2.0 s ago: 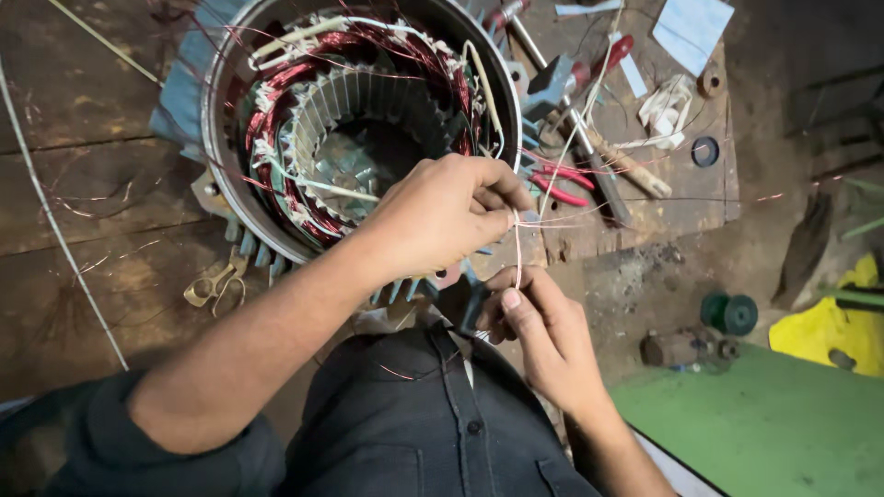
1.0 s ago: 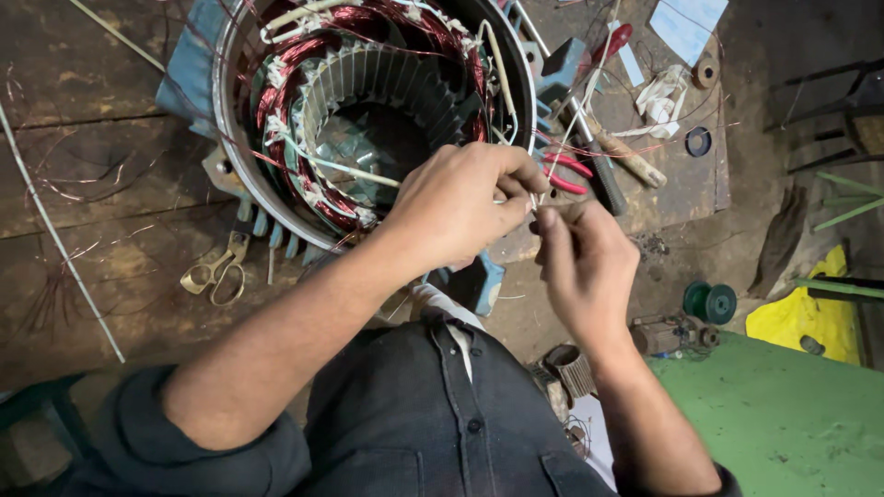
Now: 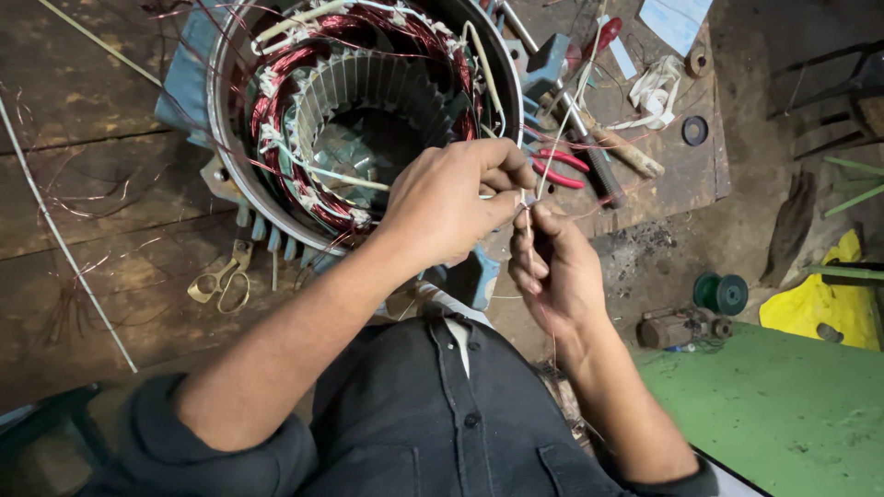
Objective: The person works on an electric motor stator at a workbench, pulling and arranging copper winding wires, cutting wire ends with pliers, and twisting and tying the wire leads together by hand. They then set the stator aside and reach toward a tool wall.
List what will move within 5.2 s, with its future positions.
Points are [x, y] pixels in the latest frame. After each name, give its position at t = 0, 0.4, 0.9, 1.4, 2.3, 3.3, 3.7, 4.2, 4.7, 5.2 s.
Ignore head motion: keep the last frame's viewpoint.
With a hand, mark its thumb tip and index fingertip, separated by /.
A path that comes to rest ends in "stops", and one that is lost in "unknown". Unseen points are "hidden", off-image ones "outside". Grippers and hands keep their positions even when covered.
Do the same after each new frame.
red-handled pliers: [551, 163] [551, 163] [551, 163] [551, 163] [551, 163] [551, 163] [543, 159] [538, 164] [553, 190] [594, 195]
green-handled scissors: hidden hidden hidden hidden hidden [514, 200] [514, 200] [514, 200] [478, 224] [489, 243]
loose white insulation sleeve: [575, 99] [575, 99] [575, 99] [575, 99] [575, 99] [575, 99] [575, 99] [575, 99] [575, 99] [607, 149]
left hand: [514, 197]/[520, 181] [516, 193]/[520, 179] [511, 196]/[516, 183] [516, 194]/[518, 175] [516, 195]/[521, 174] [524, 194]/[525, 172] [538, 244]/[529, 230] [524, 286]/[511, 249] [506, 198]/[493, 187] [506, 221]/[485, 210]
right hand: [524, 216]/[522, 209] [534, 228]/[553, 211] [537, 234]/[540, 224] [524, 216]/[525, 213] [593, 236]/[586, 224] [558, 240]/[542, 230] [559, 191]/[570, 166] [556, 177]/[560, 159] [533, 212]/[559, 192] [589, 197]/[573, 195]

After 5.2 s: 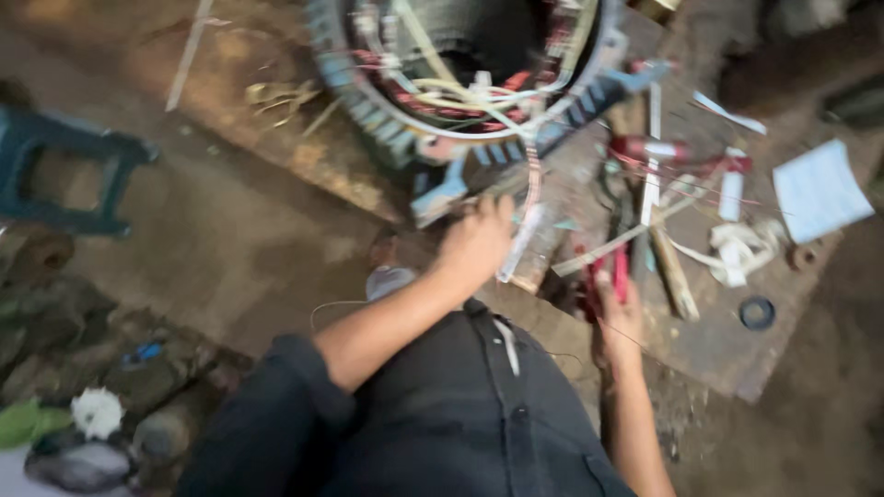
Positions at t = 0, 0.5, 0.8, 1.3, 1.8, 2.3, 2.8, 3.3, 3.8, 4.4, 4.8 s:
red-handled pliers: [609, 262] [656, 318] [808, 415] [533, 322] [533, 256] [536, 250] [542, 269] [537, 278] [562, 251] [545, 267] [559, 238]
green-handled scissors: [481, 202] [386, 276] [379, 219] [436, 132] [434, 123] [440, 113] [447, 105] [451, 106] [455, 110] [454, 112] [461, 115]
sleeved copper wire leads: [532, 155] [532, 155] [532, 155] [527, 155] [530, 171] [530, 168] [533, 173] [529, 183] [531, 169] [531, 174] [531, 160]
loose white insulation sleeve: [649, 225] [709, 269] stops
left hand: [515, 219]/[505, 197] [377, 303]/[362, 301] [376, 260]/[350, 247] [425, 175]/[438, 149] [426, 172]/[412, 155] [429, 163]/[414, 143] [438, 160]/[414, 137] [438, 165]/[413, 140] [435, 174]/[406, 147] [433, 174]/[402, 148] [428, 180]/[404, 149]
right hand: [601, 251]/[591, 248] [627, 315]/[626, 311] [754, 398]/[764, 392] [509, 356]/[537, 340] [513, 295]/[545, 285] [520, 288]/[552, 286] [504, 331]/[543, 289] [504, 311]/[541, 280] [539, 296]/[587, 257] [510, 327]/[558, 294] [543, 295]/[614, 248]

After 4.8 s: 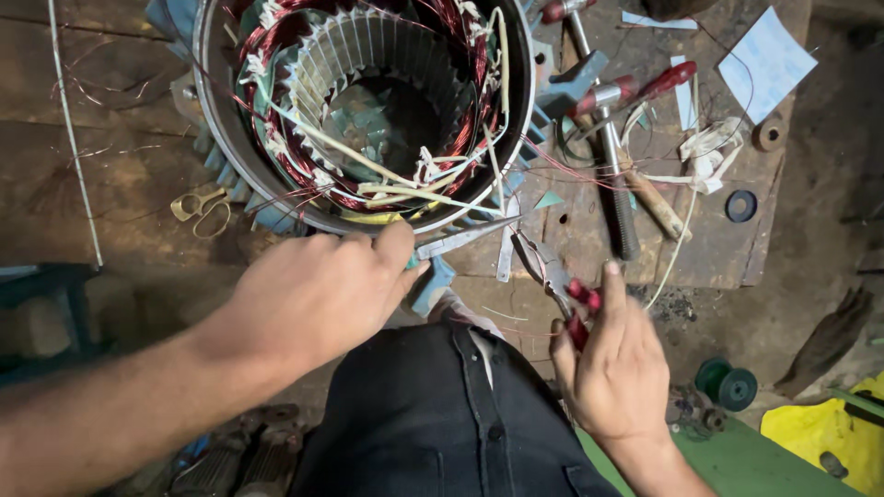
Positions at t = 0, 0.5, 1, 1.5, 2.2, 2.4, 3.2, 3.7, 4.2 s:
red-handled pliers: [566, 297] [543, 289] [572, 305] [587, 218] [581, 206] stops
green-handled scissors: [434, 248] [434, 253] [422, 295] [441, 321] [662, 269] [605, 248] [523, 223] [520, 230] [535, 261]
copper wire offcut ends: hidden hidden hidden hidden hidden hidden [497, 269] [499, 277] [383, 329]
left hand: [414, 277]/[376, 258] [413, 280]/[380, 264] [416, 318]/[380, 314] [463, 370]/[437, 360] [537, 273]/[510, 239] [505, 271]/[504, 252] [511, 281]/[489, 246] [519, 299]/[488, 273] [357, 350]/[359, 341]
right hand: [562, 325]/[615, 267] [558, 322]/[587, 284] [612, 341]/[577, 322] [599, 234]/[611, 228] [644, 321]/[613, 275] [609, 291]/[597, 261] [540, 254]/[525, 206] [514, 258]/[493, 219] [564, 294]/[541, 249]

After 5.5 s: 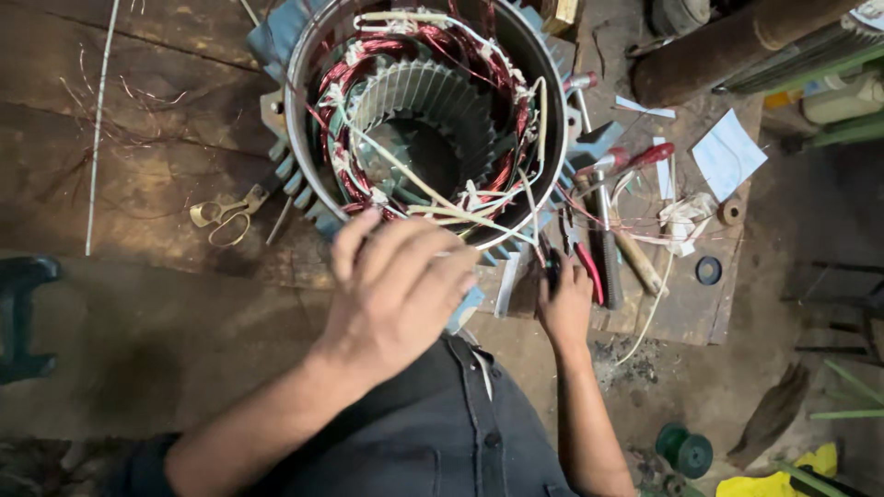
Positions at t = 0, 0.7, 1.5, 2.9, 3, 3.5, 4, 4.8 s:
green-handled scissors: [550, 260] [575, 239] [575, 239] hidden hidden hidden hidden hidden
sleeved copper wire leads: [535, 244] [535, 221] [526, 222] [524, 211] stops
left hand: [468, 272]/[471, 245] [545, 265]/[553, 243] [545, 246]/[521, 221] [521, 217]/[509, 222] [519, 222]/[503, 228] [519, 217]/[501, 230] stops
right hand: [536, 261]/[556, 227] [584, 309]/[579, 294] [546, 222]/[531, 206] [543, 195]/[534, 187] [540, 197]/[534, 190] [533, 200]/[532, 192] [531, 202]/[532, 192] [536, 204]/[522, 187]

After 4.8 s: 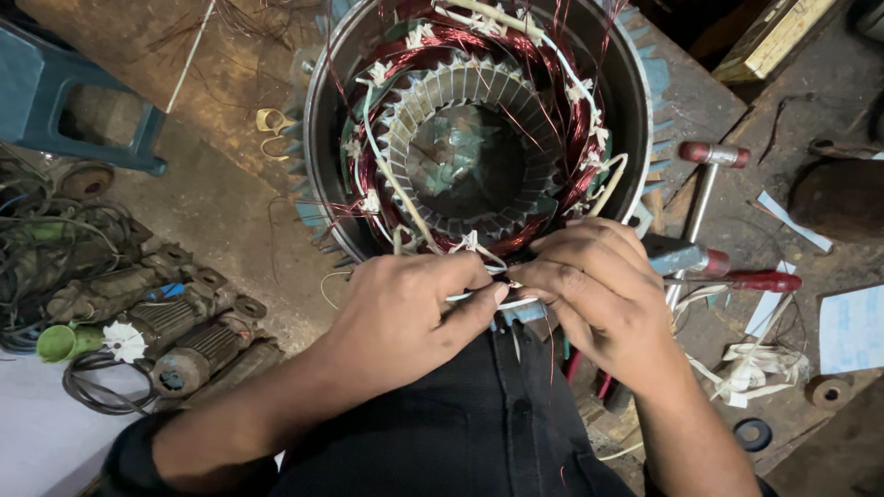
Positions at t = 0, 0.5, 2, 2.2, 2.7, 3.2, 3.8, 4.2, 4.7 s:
sleeved copper wire leads: [512, 287] [512, 288] [508, 290] [507, 290] [508, 289] [507, 289] [508, 296] [494, 294] [500, 294]
left hand: [499, 296]/[478, 295] [497, 300]/[475, 296] [495, 298]/[471, 297] [494, 299]/[472, 297] [493, 294]/[472, 294] [500, 296]/[481, 292] [494, 304]/[484, 298] [482, 305]/[472, 297] [483, 306]/[467, 303]
right hand: [534, 292]/[524, 269] [526, 290]/[531, 274] [525, 289]/[524, 277] [528, 289]/[524, 277] [518, 289]/[520, 278] [515, 289]/[521, 276] [521, 296]/[526, 281] [507, 299]/[507, 282] [494, 315]/[506, 283]

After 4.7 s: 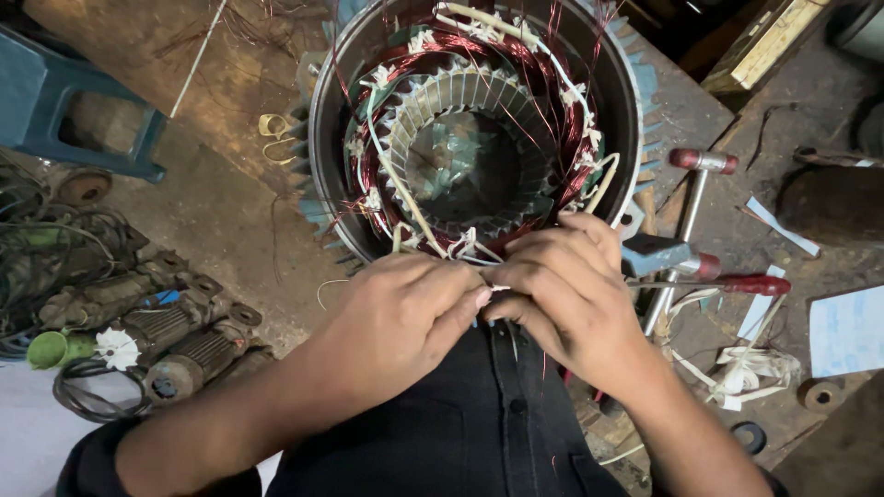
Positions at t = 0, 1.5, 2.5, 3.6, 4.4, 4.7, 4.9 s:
right hand: [492, 310]/[504, 278] [497, 298]/[509, 255] [504, 290]/[503, 271] [493, 291]/[499, 271] [508, 303]/[489, 278] [500, 293]/[500, 273] [515, 296]/[511, 280]

